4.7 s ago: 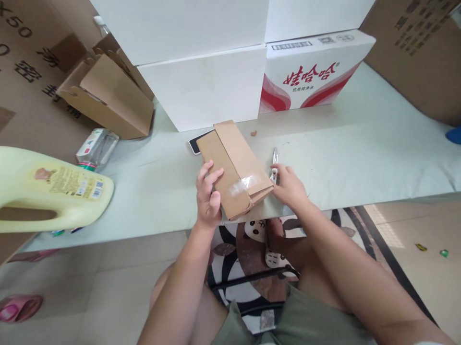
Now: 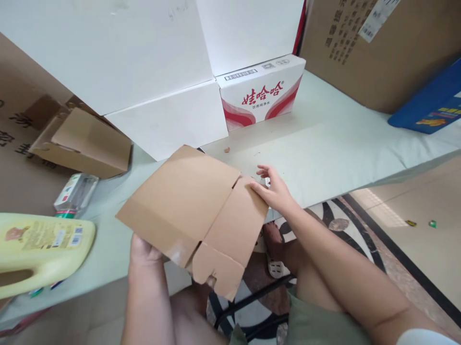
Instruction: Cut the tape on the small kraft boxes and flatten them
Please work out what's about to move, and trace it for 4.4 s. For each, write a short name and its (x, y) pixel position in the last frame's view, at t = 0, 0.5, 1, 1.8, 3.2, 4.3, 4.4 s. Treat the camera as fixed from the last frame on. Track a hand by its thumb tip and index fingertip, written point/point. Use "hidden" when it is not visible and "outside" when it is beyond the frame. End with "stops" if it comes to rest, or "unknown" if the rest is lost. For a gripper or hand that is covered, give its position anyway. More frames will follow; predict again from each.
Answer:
small kraft cardboard box: (196, 216) (226, 161) (413, 67) (306, 88) stops
small kraft cardboard box: (85, 142) (85, 142) (85, 142) (85, 142) (222, 195) (217, 192) (217, 192)
right hand: (249, 181)/(253, 170) (264, 173)/(269, 180) (390, 102)/(392, 101) (277, 162)/(277, 160) (229, 206)/(223, 192) (241, 204)/(235, 181) (235, 207)/(236, 183)

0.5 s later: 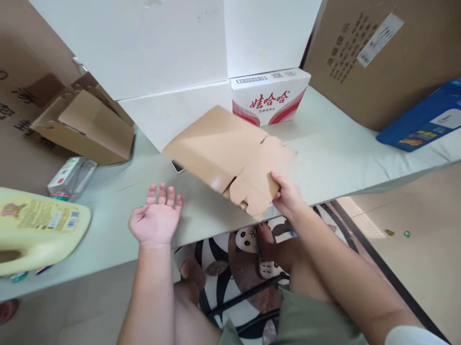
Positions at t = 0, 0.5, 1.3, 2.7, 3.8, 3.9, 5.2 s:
small kraft cardboard box: (230, 158) (399, 91) (308, 99) stops
small kraft cardboard box: (86, 127) (86, 127) (86, 127) (224, 190) stops
left hand: (149, 203)/(153, 190) (147, 202)/(154, 195) (112, 221)/(122, 212) (127, 219)/(145, 194) (151, 193)/(171, 190) (157, 192)/(165, 188) (170, 193)/(176, 184)
right hand: (269, 171)/(271, 178) (380, 118)/(381, 118) (278, 164)/(278, 162) (236, 197)/(231, 184) (248, 196)/(242, 175) (242, 198)/(244, 177) (246, 192)/(238, 181)

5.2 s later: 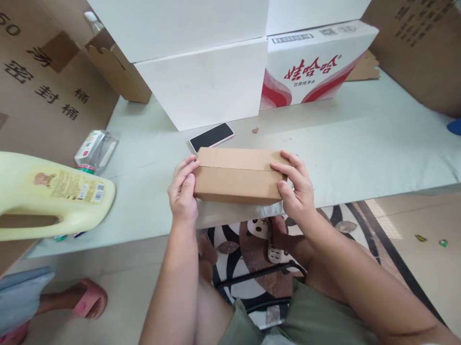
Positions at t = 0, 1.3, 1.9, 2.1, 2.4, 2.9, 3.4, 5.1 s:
small kraft cardboard box: (239, 175) (233, 153) (244, 155) (248, 156) (248, 168) (249, 172) (239, 177) (239, 177)
white utility knife: (297, 173) (297, 173) (297, 173) (297, 173) (297, 173) (297, 173) (297, 173) (275, 171)
left hand: (192, 174)/(199, 165) (203, 173)/(212, 175) (217, 177)/(228, 178) (219, 177)/(228, 178) (219, 176)/(234, 177) unknown
right hand: (278, 181)/(269, 167) (264, 190)/(257, 162) (266, 202)/(258, 176) (272, 200)/(261, 177) (284, 199)/(264, 189) (270, 196)/(254, 194) (257, 205)/(247, 195) (283, 179)/(280, 178)

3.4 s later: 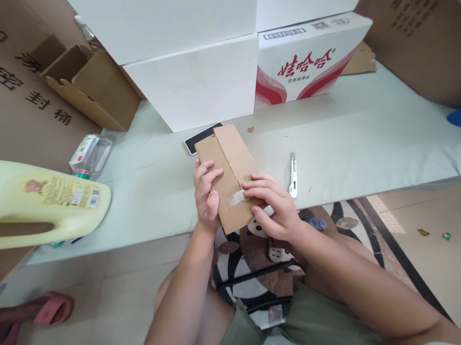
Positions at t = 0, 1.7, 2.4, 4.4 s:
white utility knife: (293, 175) (272, 170) (277, 241) (317, 190)
right hand: (252, 206)/(240, 196) (279, 178)/(277, 176) (272, 265)/(259, 246) (290, 205)/(287, 205)

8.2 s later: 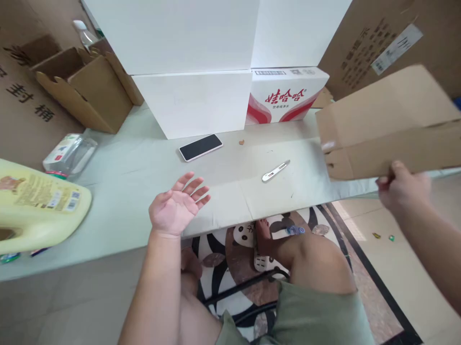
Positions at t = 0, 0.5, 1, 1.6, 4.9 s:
small kraft cardboard box: (385, 127) (318, 105) stops
small kraft cardboard box: (86, 89) (86, 89) (86, 89) (86, 89) (221, 201)
left hand: (172, 188)/(189, 175) (171, 185)/(189, 175) (120, 206)/(144, 189) (164, 197)/(159, 213) unknown
right hand: (382, 159)/(401, 162) (316, 173)/(324, 171) (308, 175)/(313, 176) (130, 138)/(125, 136) (261, 212)/(263, 206)

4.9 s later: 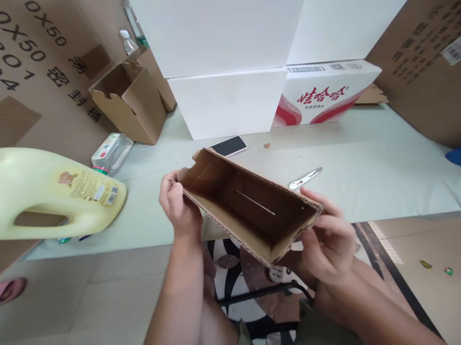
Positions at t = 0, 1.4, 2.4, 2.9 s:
small kraft cardboard box: (245, 206) (255, 187) (252, 185) (249, 183)
right hand: (298, 229)/(306, 226) (314, 191)/(302, 183) (306, 183)/(290, 180) (314, 185)/(308, 164)

